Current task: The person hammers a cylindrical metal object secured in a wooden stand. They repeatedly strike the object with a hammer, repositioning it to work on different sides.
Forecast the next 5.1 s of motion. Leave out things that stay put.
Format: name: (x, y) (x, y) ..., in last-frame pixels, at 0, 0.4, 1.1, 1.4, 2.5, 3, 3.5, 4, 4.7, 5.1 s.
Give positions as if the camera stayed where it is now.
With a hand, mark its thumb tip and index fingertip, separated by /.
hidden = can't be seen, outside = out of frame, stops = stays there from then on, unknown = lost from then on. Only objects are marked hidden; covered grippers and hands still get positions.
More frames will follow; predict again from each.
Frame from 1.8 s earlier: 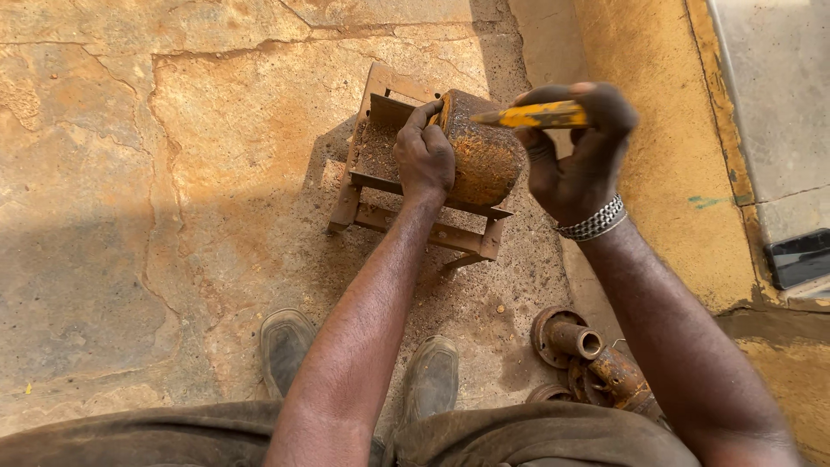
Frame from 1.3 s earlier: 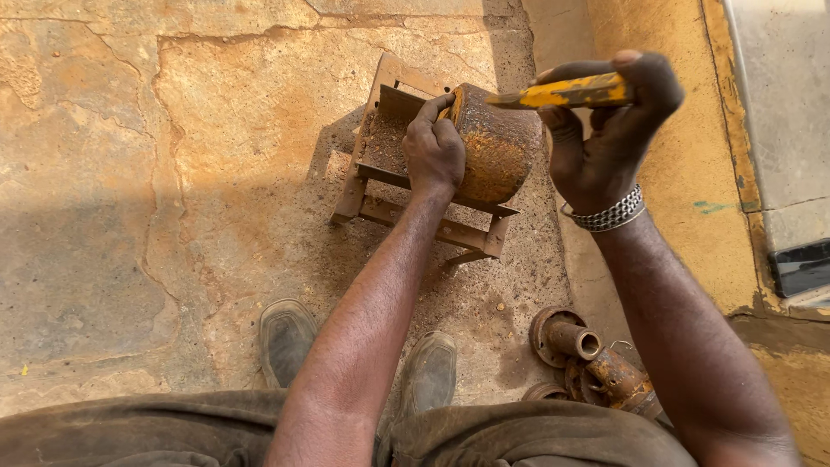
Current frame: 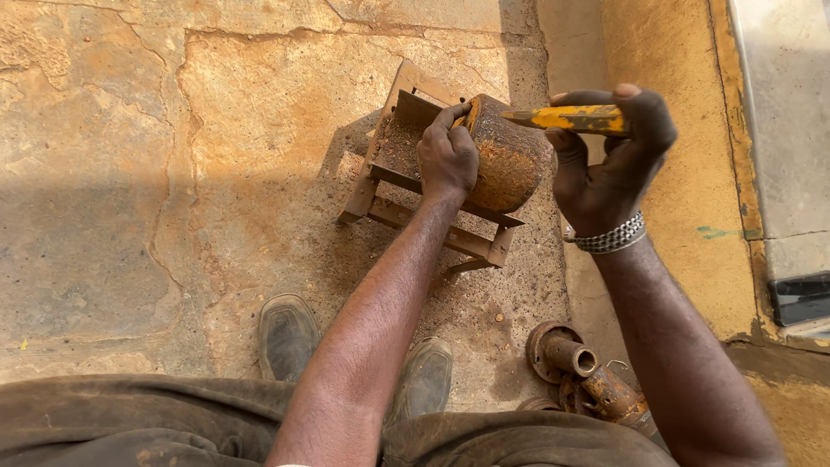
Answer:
yellow metal chisel: (571, 118) (547, 119) (554, 124) (521, 132) (547, 138) (561, 142) (573, 148) (616, 150) (611, 149) (580, 158)
left hand: (454, 130)/(457, 111) (454, 129)/(458, 110) (451, 131)/(454, 117) (451, 132)/(457, 129) (449, 130)/(457, 137) stops
right hand: (543, 114)/(589, 92) (543, 117)/(587, 80) (528, 127)/(579, 99) (534, 124)/(585, 98) (549, 135)/(590, 112) (565, 135)/(614, 111) (584, 134)/(642, 124) (575, 143)/(622, 127) (585, 151)/(638, 136) (594, 147)/(654, 140)

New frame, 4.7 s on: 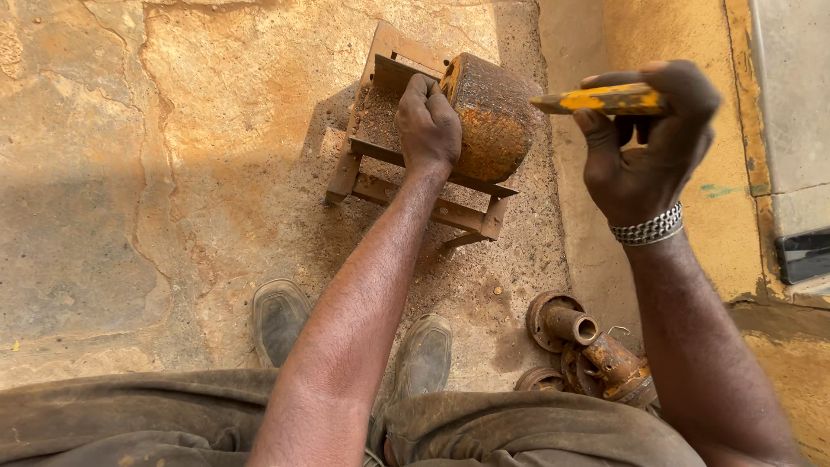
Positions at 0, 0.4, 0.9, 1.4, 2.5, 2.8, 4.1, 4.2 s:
yellow metal chisel: (602, 100) (569, 112) (614, 97) (622, 95) (568, 93) (575, 80) (513, 76) (522, 76)
rusty metal cylinder: (492, 118) (491, 116) (491, 117) (491, 118) (479, 135) (475, 120) (489, 120) (485, 115)
left hand: (428, 90)/(435, 100) (428, 92)/(435, 101) (428, 90)/(433, 100) (428, 95)/(435, 102) (430, 106)/(439, 113) (434, 85)/(439, 90) (453, 90)/(449, 69) (447, 91)/(442, 72)
right hand: (574, 104)/(630, 82) (583, 99)/(648, 86) (581, 97)/(646, 79) (592, 88)/(655, 68) (562, 97)/(616, 41) (561, 97)/(612, 38) (519, 91)/(523, 66) (521, 91)/(529, 66)

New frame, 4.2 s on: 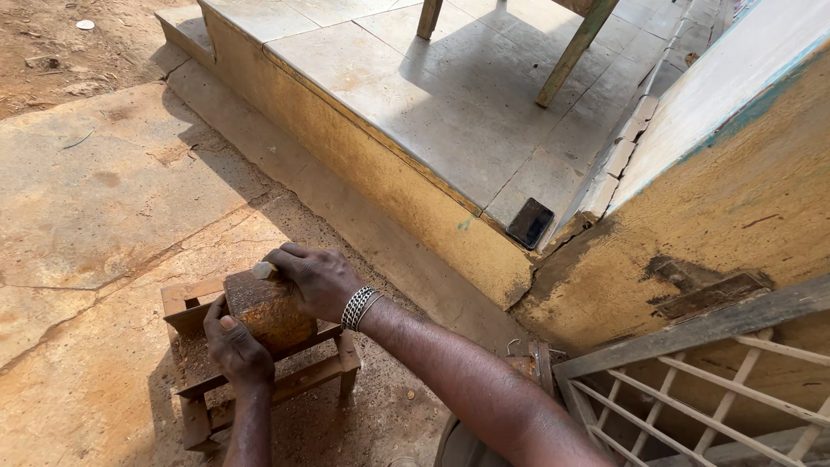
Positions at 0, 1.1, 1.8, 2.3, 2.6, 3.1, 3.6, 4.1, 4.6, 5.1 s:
yellow metal chisel: (270, 272) (322, 239) (278, 276) (270, 243) (266, 263) (254, 275) (240, 282) (249, 283) (267, 273) (269, 269)
rusty metal cylinder: (271, 309) (283, 312) stops
left hand: (227, 316)/(223, 299) (237, 327)/(238, 305) (227, 319)/(229, 303) (229, 322)/(232, 303) (230, 321)/(231, 302) (228, 324)/(236, 305) stops
right hand: (279, 280)/(269, 264) (306, 254)/(322, 233) (257, 284)/(269, 264) (247, 268)/(252, 255) (241, 275)/(247, 258) (223, 291)/(225, 276) (217, 302)/(220, 286) (224, 300)/(227, 290) (240, 292)/(238, 280) (243, 292)/(243, 283)

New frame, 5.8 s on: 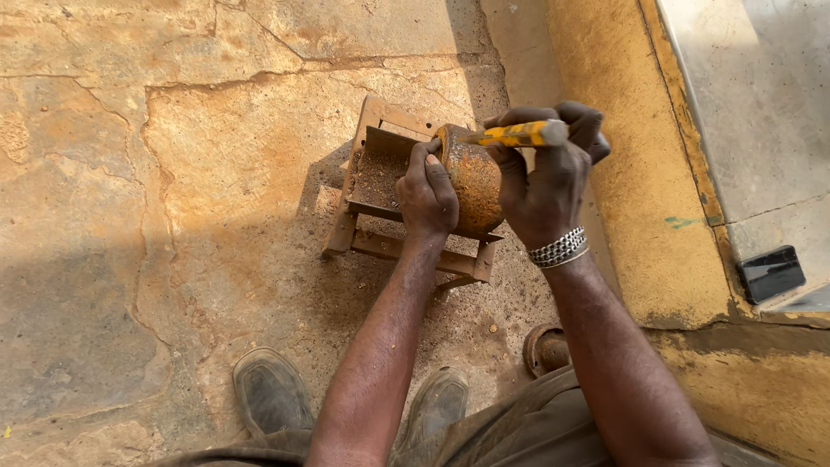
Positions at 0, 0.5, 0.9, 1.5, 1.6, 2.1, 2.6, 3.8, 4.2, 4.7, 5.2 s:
yellow metal chisel: (516, 135) (527, 130) (512, 140) (527, 134) (556, 127) (582, 117) (573, 130) (567, 142) (559, 158) (578, 167) (588, 158)
right hand: (488, 138)/(500, 128) (499, 138)/(508, 123) (503, 141)/(511, 127) (508, 138)/(515, 126) (512, 134)/(519, 126) (527, 130)/(544, 113) (527, 141)/(539, 126) (544, 151)/(554, 135) (538, 156)/(547, 142) (544, 158)/(552, 146) (547, 149)/(556, 137)

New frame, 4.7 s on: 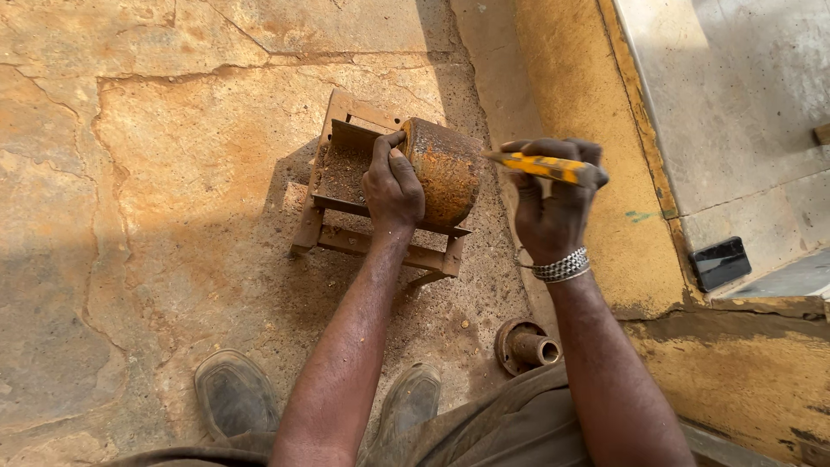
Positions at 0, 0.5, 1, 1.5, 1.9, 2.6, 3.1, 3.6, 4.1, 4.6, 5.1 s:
yellow metal chisel: (545, 166) (553, 157) (567, 148) (562, 148) (523, 156) (517, 144) (404, 143) (475, 128) (465, 128) (458, 116) (448, 98)
rusty metal cylinder: (442, 173) (445, 173) (446, 174) (446, 175) (445, 177) (464, 162) (430, 154) (429, 167) (433, 168) (432, 165) (423, 166)
left hand: (393, 153)/(401, 141) (395, 152)/(403, 139) (394, 153)/(402, 141) (395, 154)/(402, 141) (396, 152)/(402, 138) (485, 150)/(483, 159) (426, 167)/(423, 135) (481, 126)/(495, 105) (472, 124)/(481, 111) (461, 125)/(465, 111) (452, 108)/(453, 93)
right hand: (512, 158)/(519, 146) (514, 149)/(522, 138) (526, 148)/(536, 134) (517, 157)/(528, 141) (515, 159)/(525, 145) (503, 174)/(528, 157) (447, 205)/(494, 133) (438, 207)/(463, 173) (440, 210)/(470, 175) (435, 214)/(468, 181) (434, 215)/(469, 170)

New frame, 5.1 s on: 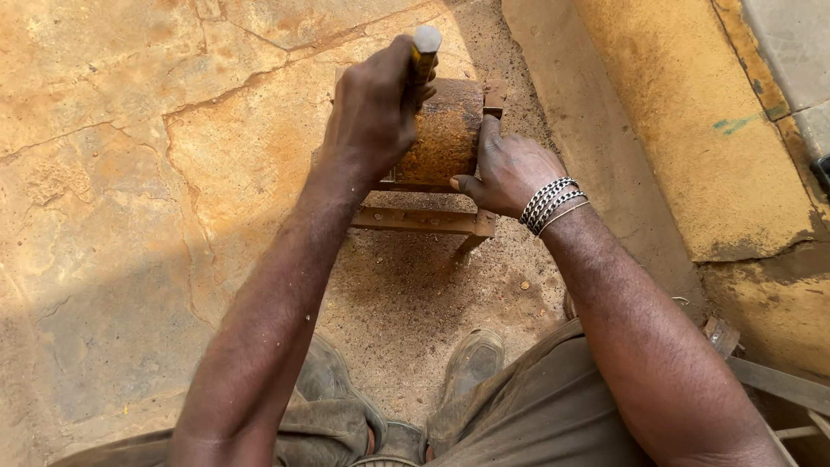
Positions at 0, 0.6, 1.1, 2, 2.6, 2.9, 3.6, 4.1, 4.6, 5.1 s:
yellow metal chisel: (423, 54) (420, 49) (421, 58) (398, 83) (407, 73) (402, 79) (386, 90) (390, 83) (404, 89) (428, 66)
left hand: (431, 64)/(425, 47) (442, 69)/(434, 49) (439, 74)/(433, 34) (423, 83)/(416, 66) (416, 82)/(417, 69) (418, 79)/(416, 69) (418, 82)/(421, 69) (401, 84)/(410, 71) (424, 84)/(425, 72) (431, 80)/(435, 67)
right hand: (460, 185)/(499, 124) (463, 190)/(502, 136) (464, 188)/(505, 124) (467, 182)/(520, 106) (463, 183)/(511, 108) (462, 183)/(503, 112) (462, 184)/(497, 122) (462, 183)/(497, 115) (465, 184)/(501, 123) (463, 184)/(503, 112)

